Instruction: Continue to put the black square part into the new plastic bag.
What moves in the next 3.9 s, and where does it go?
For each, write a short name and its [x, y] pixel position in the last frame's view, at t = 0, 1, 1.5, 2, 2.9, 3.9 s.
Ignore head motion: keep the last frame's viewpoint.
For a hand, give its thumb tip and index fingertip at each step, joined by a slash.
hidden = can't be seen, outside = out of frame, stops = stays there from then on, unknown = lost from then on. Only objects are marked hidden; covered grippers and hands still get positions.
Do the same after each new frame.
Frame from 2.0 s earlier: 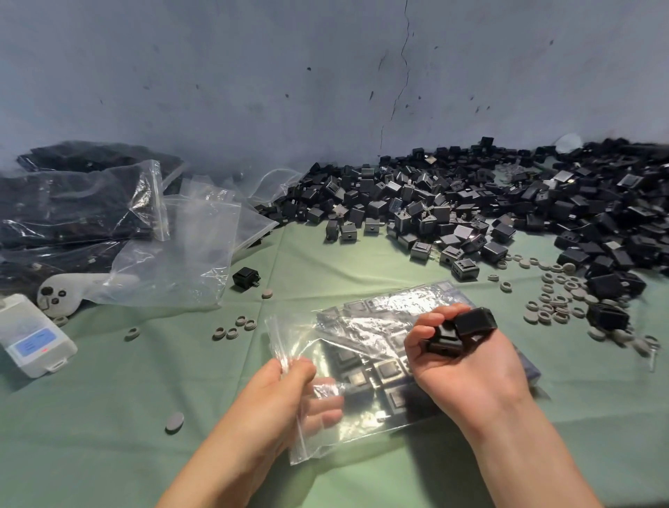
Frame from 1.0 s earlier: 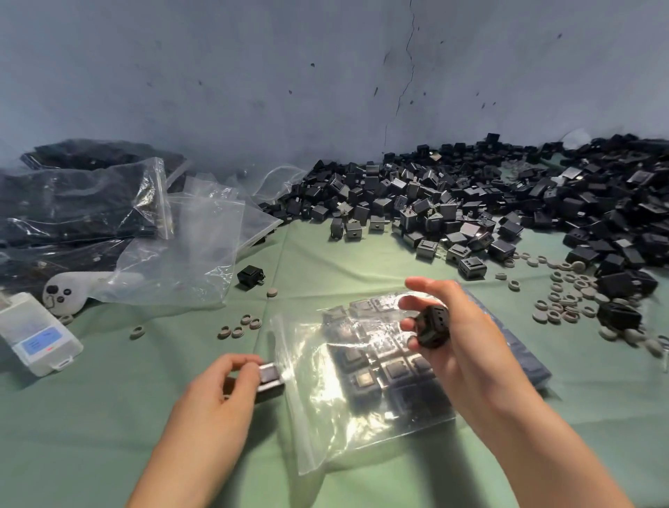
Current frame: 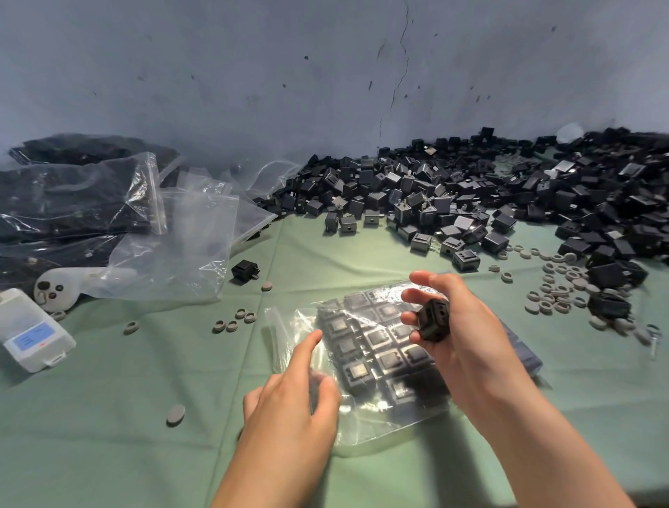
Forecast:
black square part: [318, 392] [341, 416] [351, 407] [369, 405] [347, 390] hidden
black square part: [434, 319] [434, 320] [432, 320] [431, 321] [445, 313] [467, 247]
left hand: [326, 366]/[324, 318] [320, 367]/[303, 327] [331, 379]/[329, 339] [331, 397]/[359, 354] [266, 334]/[271, 329] [361, 213]/[342, 194]
right hand: [424, 277]/[405, 277] [423, 279]/[405, 276] [419, 280]/[401, 279] [417, 282]/[402, 283] [441, 279]/[431, 276] [457, 233]/[458, 232]

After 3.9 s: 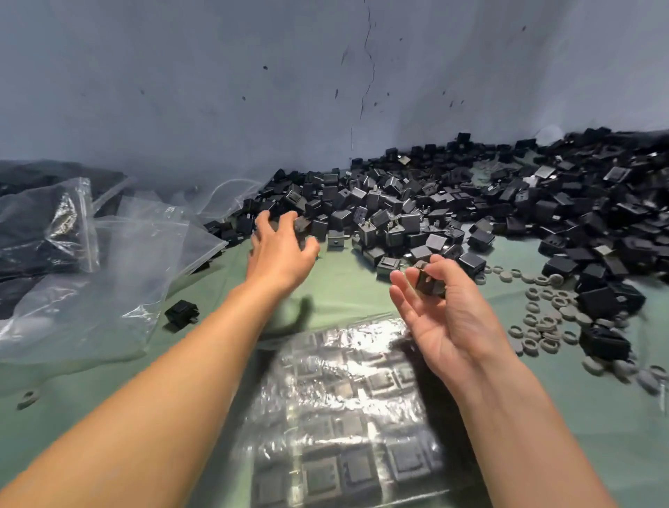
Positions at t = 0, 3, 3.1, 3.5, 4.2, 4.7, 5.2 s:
clear zip bag of black square parts: [371, 419] [371, 419] [371, 419] [371, 419] [371, 419] [371, 419] [327, 421]
black square part: [430, 280] hidden [411, 391] [409, 390] [410, 322] [373, 321] [368, 324]
black square part: hidden hidden [175, 385] [145, 398] [213, 409] [228, 378] [243, 379]
black square part: hidden hidden hidden [401, 319] [393, 264] [354, 269] [345, 273]
black square part: hidden hidden [417, 345] [408, 344] [405, 283] [365, 285] [359, 289]
black square part: hidden hidden [377, 361] [377, 360] [376, 300] [343, 305] [337, 311]

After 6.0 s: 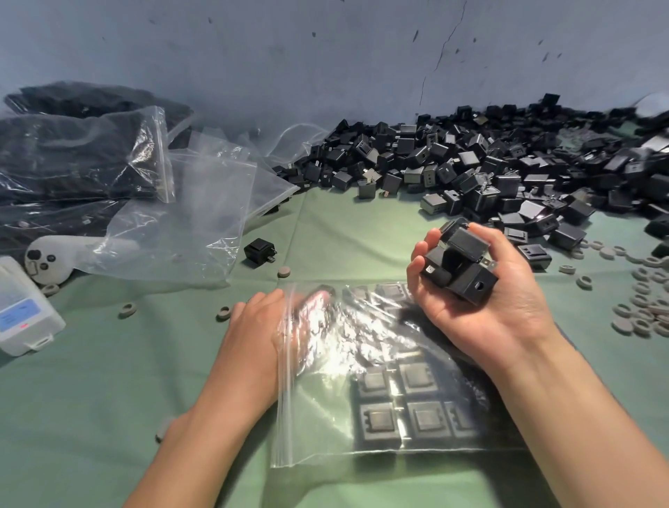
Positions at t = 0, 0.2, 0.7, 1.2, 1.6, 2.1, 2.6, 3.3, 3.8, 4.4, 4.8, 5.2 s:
clear zip bag of black square parts: [410, 372] [414, 372] [416, 374] [438, 391] stops
black square part: [475, 284] [469, 285] [469, 283] [505, 317] [430, 396] [368, 407] [469, 343] [482, 327] [494, 313] [428, 324] hidden hidden
black square part: [455, 228] [449, 229] [449, 226] [468, 244] [366, 307] [313, 302] [265, 359] [306, 360] [332, 336] hidden hidden hidden
black square part: [468, 245] [463, 246] [463, 242] [486, 273] [408, 356] [337, 358] [459, 308] [475, 290] [480, 265] [383, 274] [309, 368] [213, 364]
black square part: [439, 267] [434, 268] [434, 263] [458, 292] [452, 305] [443, 321] [434, 338] [449, 320] [460, 298] hidden hidden hidden
left hand: [307, 322]/[319, 298] [303, 304]/[309, 299] [288, 337]/[292, 332] [258, 306]/[272, 303] [402, 329]/[390, 271] [320, 297]/[312, 256] [257, 359]/[264, 325] [309, 374]/[314, 348] [327, 351]/[321, 316] [260, 299]/[273, 293] [346, 376]/[318, 322] [236, 356]/[231, 329]
right hand: [461, 219]/[432, 227] [457, 219]/[425, 229] [459, 215]/[430, 223] [478, 235]/[441, 241] [370, 299]/[337, 303] [325, 296]/[281, 322] [475, 279]/[422, 283] [489, 261]/[437, 255] [488, 235]/[449, 236] [379, 248]/[370, 244] [295, 331]/[279, 316] [381, 293]/[360, 273]

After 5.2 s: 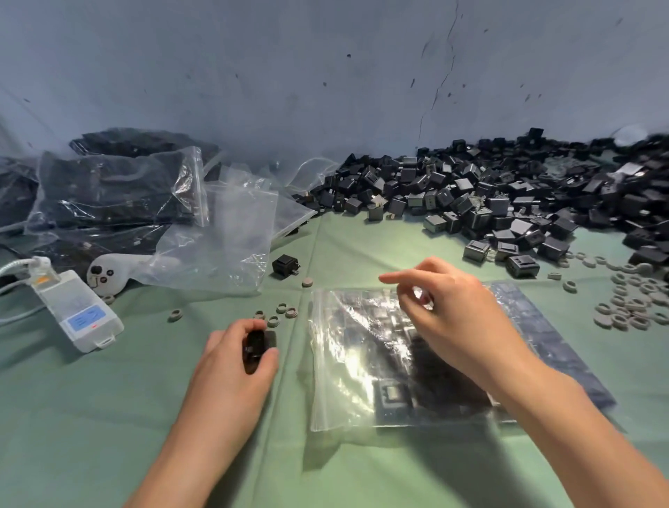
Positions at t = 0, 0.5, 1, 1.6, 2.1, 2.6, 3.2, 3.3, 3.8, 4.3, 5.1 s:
black square part: hidden hidden hidden [431, 326] [478, 331] [525, 336] [473, 310] [466, 304] [365, 290] [307, 350] [318, 369]
black square part: [259, 349] [324, 353] [352, 341] hidden hidden hidden [356, 338] [356, 338] [356, 338] [356, 338] hidden
black square part: hidden hidden hidden [406, 295] [348, 356] [313, 374] [354, 367] [359, 363] [360, 364] [361, 366] hidden
left hand: [274, 346]/[270, 325] [328, 370]/[326, 339] [353, 357]/[329, 350] [322, 315]/[335, 304] [359, 351]/[369, 335] [318, 387]/[329, 348] [351, 381]/[339, 368] [353, 377]/[330, 372] [309, 301]/[322, 302] [301, 329]/[295, 327] [311, 346]/[319, 366]
right hand: [394, 289]/[376, 274] [362, 310]/[342, 299] [406, 273]/[387, 261] [402, 266]/[388, 251] [347, 331]/[329, 278] [531, 268]/[488, 275] [472, 297]/[457, 260] [465, 311]/[451, 256] [352, 311]/[358, 251] [391, 344]/[400, 262] [442, 349]/[429, 301]

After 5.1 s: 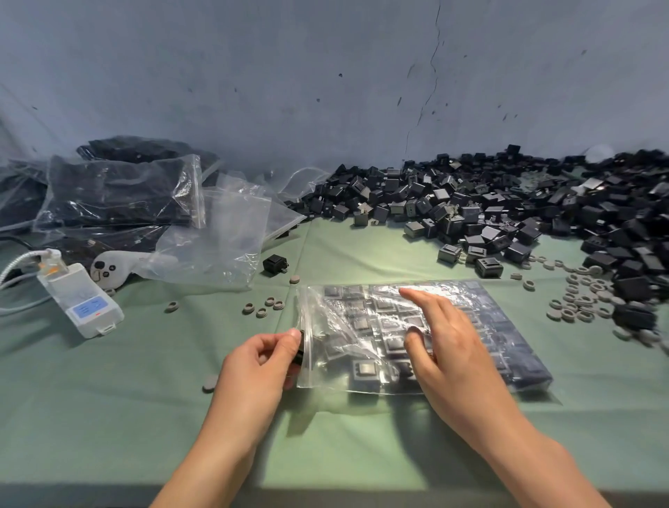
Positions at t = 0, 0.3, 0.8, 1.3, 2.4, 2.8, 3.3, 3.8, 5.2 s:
clear zip bag of black square parts: [413, 337] [415, 341] [415, 341] [415, 339] [400, 349] stops
black square part: [298, 349] [314, 371] [330, 376] [338, 374] [338, 374] hidden hidden hidden hidden
black square part: [275, 264] [275, 264] [275, 264] [275, 264] [275, 264] [281, 263] [282, 260] [279, 250] [287, 302]
handful of black square parts: hidden hidden hidden hidden hidden [459, 251] [461, 248] [468, 252] [481, 280]
left hand: [293, 330]/[299, 347] [295, 341]/[300, 367] [330, 386]/[321, 382] [312, 366]/[311, 353] [281, 283]/[265, 257] [296, 262]/[281, 239] [290, 260]/[292, 247] [291, 242]/[298, 232] [302, 315]/[291, 298]
right hand: [406, 332]/[396, 291] [363, 359]/[347, 363] [357, 358]/[341, 352] [393, 328]/[372, 314] [461, 274]/[472, 245] [422, 250]/[445, 235] [429, 250]/[448, 243] [441, 257]/[452, 245] [509, 242]/[473, 242]

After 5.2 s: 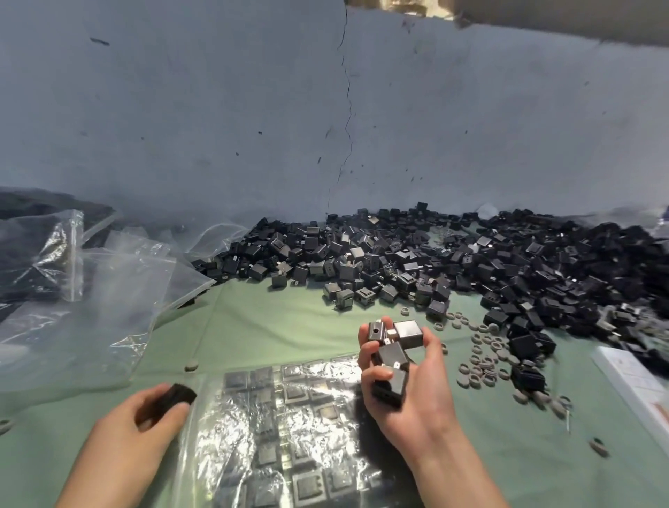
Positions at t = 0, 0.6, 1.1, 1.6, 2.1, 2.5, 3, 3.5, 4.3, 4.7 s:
black square part: [176, 400] [189, 416] [227, 400] hidden hidden hidden hidden hidden hidden hidden
handful of black square parts: [390, 359] [378, 344] [377, 346] [359, 348] [297, 353] [274, 359] [333, 329] stops
black square part: [408, 334] [393, 315] [393, 316] [368, 312] [271, 340] [217, 355] [174, 418] [191, 421] [225, 409] [238, 401]
left hand: [191, 419]/[181, 396] [192, 438]/[203, 403] [191, 397]/[191, 368] [226, 397]/[227, 367] [203, 351]/[217, 343] [225, 361]/[221, 342] [180, 425]/[188, 407] [199, 400]/[204, 419] [206, 378]/[231, 399] [221, 390]/[202, 369]
right hand: [412, 318]/[380, 318] [397, 304]/[366, 302] [396, 303]/[365, 302] [377, 294]/[342, 307] [244, 369]/[266, 321] [230, 390]/[238, 324] [311, 332]/[304, 303] [313, 335]/[306, 307] stops

